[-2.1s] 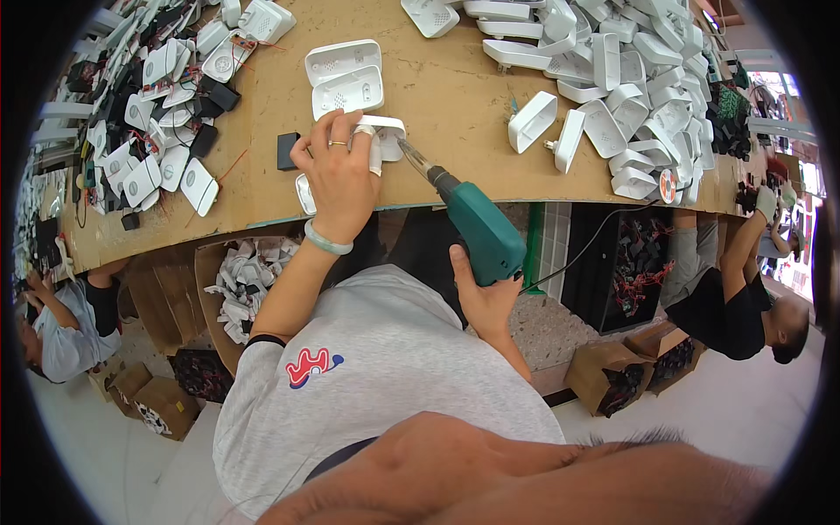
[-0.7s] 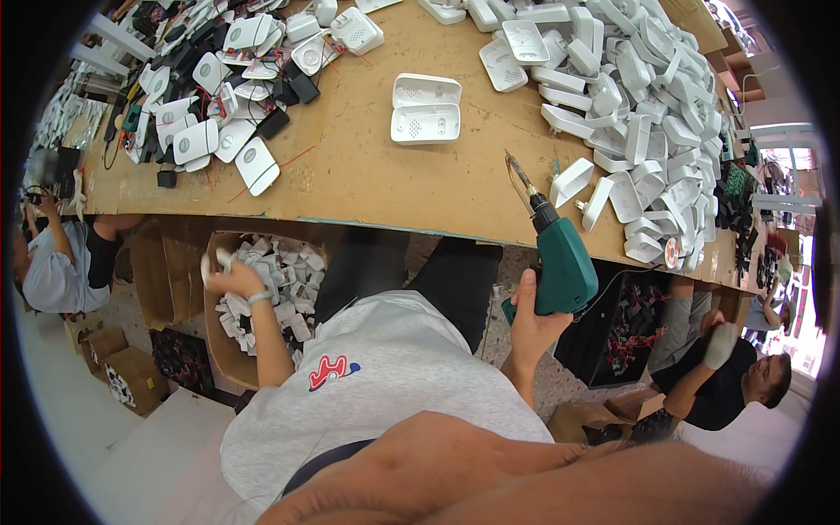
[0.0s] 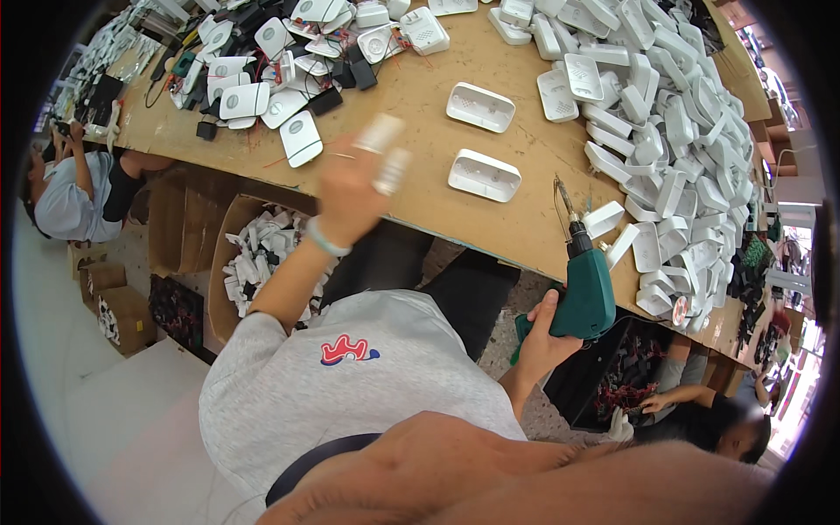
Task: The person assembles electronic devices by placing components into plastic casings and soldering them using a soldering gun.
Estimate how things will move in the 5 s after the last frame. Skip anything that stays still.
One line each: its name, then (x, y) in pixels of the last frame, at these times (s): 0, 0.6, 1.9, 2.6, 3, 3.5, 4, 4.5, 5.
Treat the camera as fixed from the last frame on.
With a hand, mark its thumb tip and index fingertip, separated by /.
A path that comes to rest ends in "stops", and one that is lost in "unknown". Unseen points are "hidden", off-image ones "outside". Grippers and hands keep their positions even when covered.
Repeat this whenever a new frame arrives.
green soldering gun: (585, 289) (576, 284) (568, 287) (561, 297) (547, 292) (532, 273) stops
wired white covers with black module: (301, 138) (305, 114) (349, 136) (384, 172) stops
left hand: (399, 162)/(387, 133) (304, 126)/(307, 123) (332, 164)/(323, 145) (431, 199)/(457, 173) (477, 191)/(480, 179) (468, 183)/(476, 177) stops
right hand: (553, 291)/(562, 283) (543, 286)/(553, 280) (533, 288)/(545, 284) (530, 298)/(538, 297) (520, 297)/(522, 300) (508, 281)/(521, 277) stops

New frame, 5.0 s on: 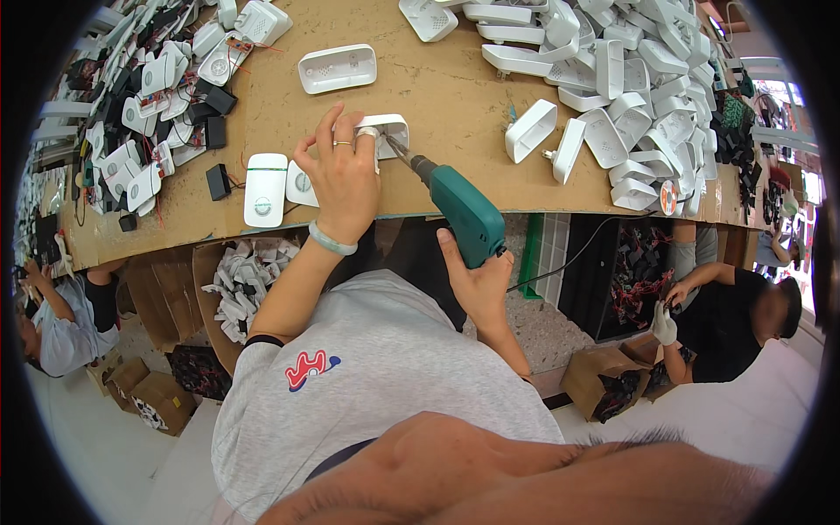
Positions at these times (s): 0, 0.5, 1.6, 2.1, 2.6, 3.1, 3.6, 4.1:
green soldering gun: (466, 211) (475, 216) (484, 224) (495, 233) (497, 236) (509, 239) (513, 242) (502, 241)
white plastic casing: (377, 135) (376, 135) (377, 136) (369, 136) (354, 132) stops
wired white covers with black module: (266, 189) (266, 189) (266, 189) (266, 189) (291, 163) (312, 181) (315, 184) (292, 188)
left hand: (361, 150)/(365, 146) (362, 149)/(365, 145) (365, 147)/(367, 146) (368, 147)/(362, 135) (303, 186)/(298, 159) (312, 178)/(315, 160) (313, 166)/(319, 157) (344, 156)/(331, 124)
right hand: (440, 234)/(457, 223) (445, 239)/(464, 223) (458, 242)/(468, 242) (462, 254)/(475, 248) (461, 258)/(470, 252) (468, 261)/(479, 253) (473, 260)/(483, 254) (466, 261)/(480, 250)

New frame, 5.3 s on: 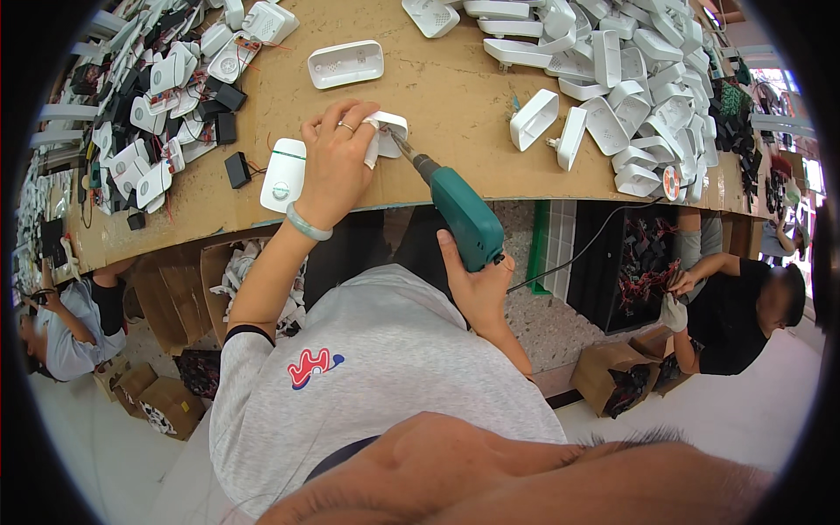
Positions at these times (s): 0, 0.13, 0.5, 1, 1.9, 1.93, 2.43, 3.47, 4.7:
green soldering gun: (466, 214) (465, 211) (462, 207) (464, 206) (514, 229) (517, 228) (537, 212) hidden hidden
white plastic casing: (383, 133) (385, 133) (386, 134) (385, 133) (387, 134) (386, 133) (208, 249) hidden hidden
wired white covers with black module: (285, 175) (285, 175) (285, 175) (285, 175) (285, 175) (285, 175) (261, 218) hidden hidden
left hand: (365, 142)/(371, 127) (365, 144)/(372, 128) (362, 148)/(374, 129) (363, 147)/(375, 129) (364, 145)/(374, 130) (363, 145)/(373, 130) (210, 262)/(205, 243) (276, 325)/(270, 326) (216, 337)/(217, 335)
right hand: (441, 235)/(462, 219) (439, 231)/(460, 215) (438, 226)/(460, 212) (439, 228)/(461, 215) (473, 245)/(485, 237) (476, 244)/(489, 236) (496, 226)/(508, 212) unknown

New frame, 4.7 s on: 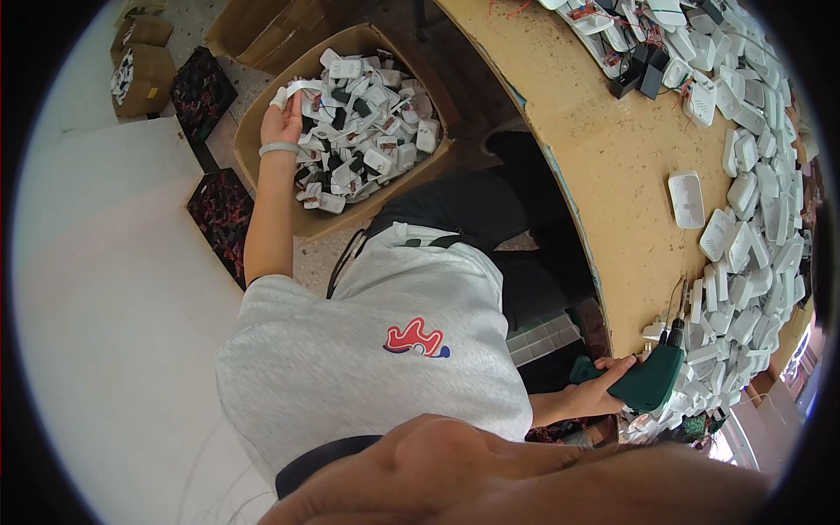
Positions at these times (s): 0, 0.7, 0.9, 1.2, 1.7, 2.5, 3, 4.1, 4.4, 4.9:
green soldering gun: hidden hidden (651, 389) (650, 381) (667, 381) (626, 390) (626, 391) (622, 385) (619, 387) (596, 346)
white plastic casing: (686, 199) (686, 199) (686, 199) (686, 199) (686, 199) (686, 199) (659, 221) (633, 234) stops
wired white covers with black module: hidden hidden hidden hidden (288, 143) (630, 87) (655, 156) (615, 161) (601, 156) (577, 163)
left hand: (279, 91)/(280, 89) (289, 113)/(294, 106) (338, 164)/(336, 160) (364, 206)/(365, 199) (283, 149)/(295, 135) (624, 69)/(621, 78) (652, 219)/(665, 216) (607, 160)/(630, 169) (607, 182)/(620, 182) (617, 234)/(635, 240)

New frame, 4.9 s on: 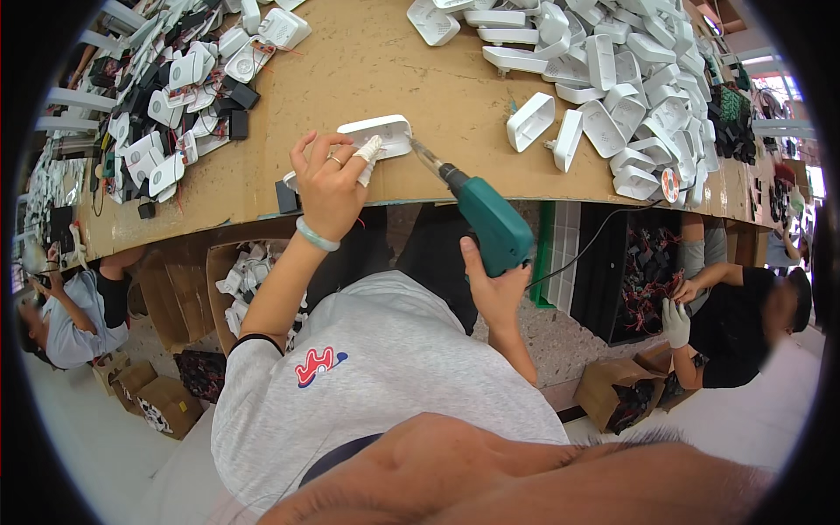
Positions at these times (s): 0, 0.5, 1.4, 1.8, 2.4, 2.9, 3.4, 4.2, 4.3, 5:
green soldering gun: (492, 223) (469, 214) (464, 206) (465, 205) (477, 212) (514, 231) (509, 228) (467, 203) stops
wired white covers with black module: (294, 184) (294, 184) (294, 184) (294, 184) (294, 184) (326, 164) (307, 168) (306, 178) stops
left hand: (363, 164)/(371, 147) (376, 151)/(371, 148) (373, 156)/(372, 152) (374, 155)/(372, 149) (375, 155)/(371, 150) (342, 195)/(359, 174) (363, 177)/(382, 153) (372, 145)/(368, 139) stops
right hand: (465, 239)/(477, 237) (447, 233)/(463, 223) (444, 226)/(461, 216) (445, 226)/(462, 216) (451, 233)/(468, 223) (480, 246)/(486, 242) (477, 246)/(483, 243) (443, 223)/(459, 212) stops

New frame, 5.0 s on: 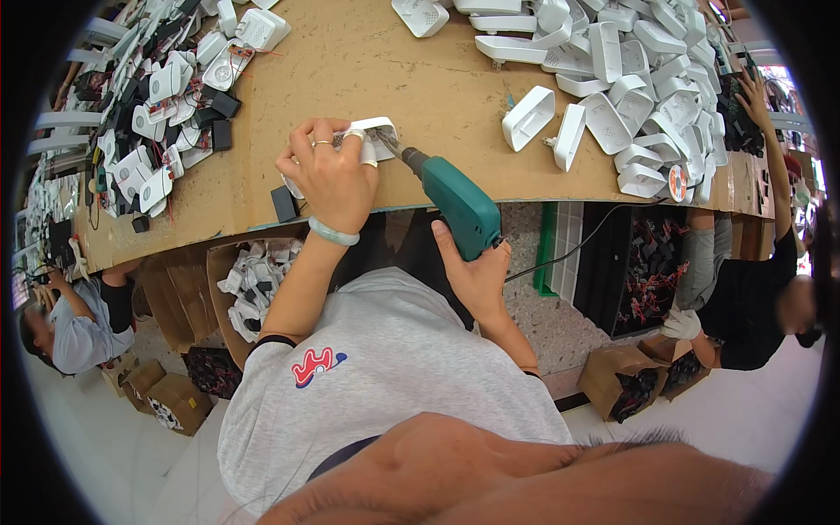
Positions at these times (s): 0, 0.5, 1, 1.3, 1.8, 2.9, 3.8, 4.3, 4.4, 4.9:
green soldering gun: (461, 205) (461, 205) (459, 204) (458, 204) (462, 209) (529, 227) (616, 245) (701, 351) (707, 338) (681, 312)
left hand: (360, 150)/(355, 141) (364, 144)/(357, 138) (365, 145)/(358, 139) (364, 145)/(359, 139) (363, 145)/(359, 139) (357, 145)/(350, 141) (105, 294)/(109, 287) (310, 234)/(296, 221) (335, 241)/(327, 222) (418, 264)/(428, 253)

